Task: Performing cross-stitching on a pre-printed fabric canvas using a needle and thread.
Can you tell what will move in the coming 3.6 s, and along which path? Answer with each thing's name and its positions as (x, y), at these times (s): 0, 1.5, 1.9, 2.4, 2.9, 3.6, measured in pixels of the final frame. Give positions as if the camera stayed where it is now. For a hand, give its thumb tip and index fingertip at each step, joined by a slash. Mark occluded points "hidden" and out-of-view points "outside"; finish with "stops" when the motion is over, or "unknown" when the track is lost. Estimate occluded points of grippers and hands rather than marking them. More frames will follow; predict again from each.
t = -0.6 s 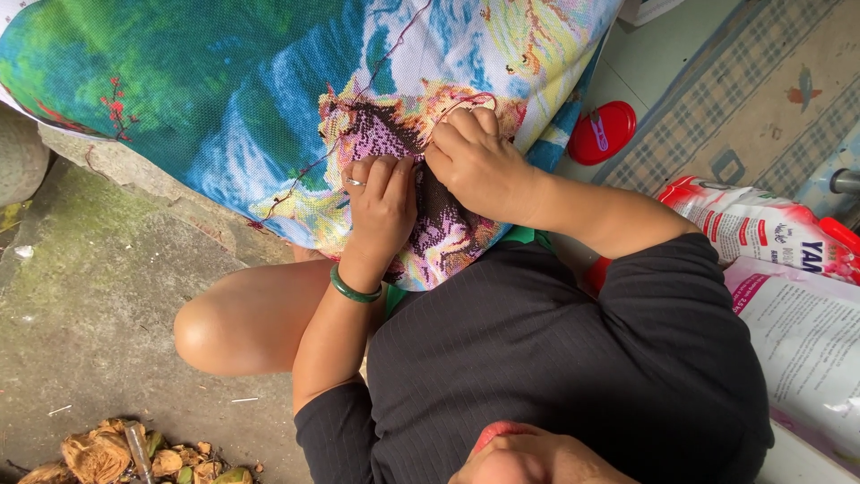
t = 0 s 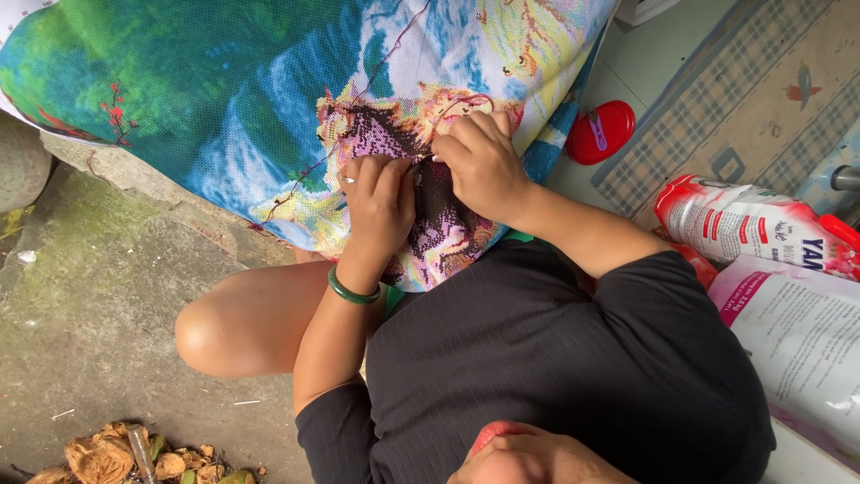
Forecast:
needle with dark red thread: (426, 156) (421, 164) (420, 164) (422, 166) (411, 166) (425, 158)
left hand: (413, 165)/(411, 161) (411, 176)/(413, 171) (413, 174)/(413, 170) (415, 177)/(415, 171) (408, 170)/(377, 155) (407, 182)/(390, 161)
right hand: (435, 143)/(438, 152) (423, 151)/(431, 159) (418, 156)/(428, 162) (421, 159)/(427, 165) (407, 166)/(411, 148) (432, 140)/(423, 149)

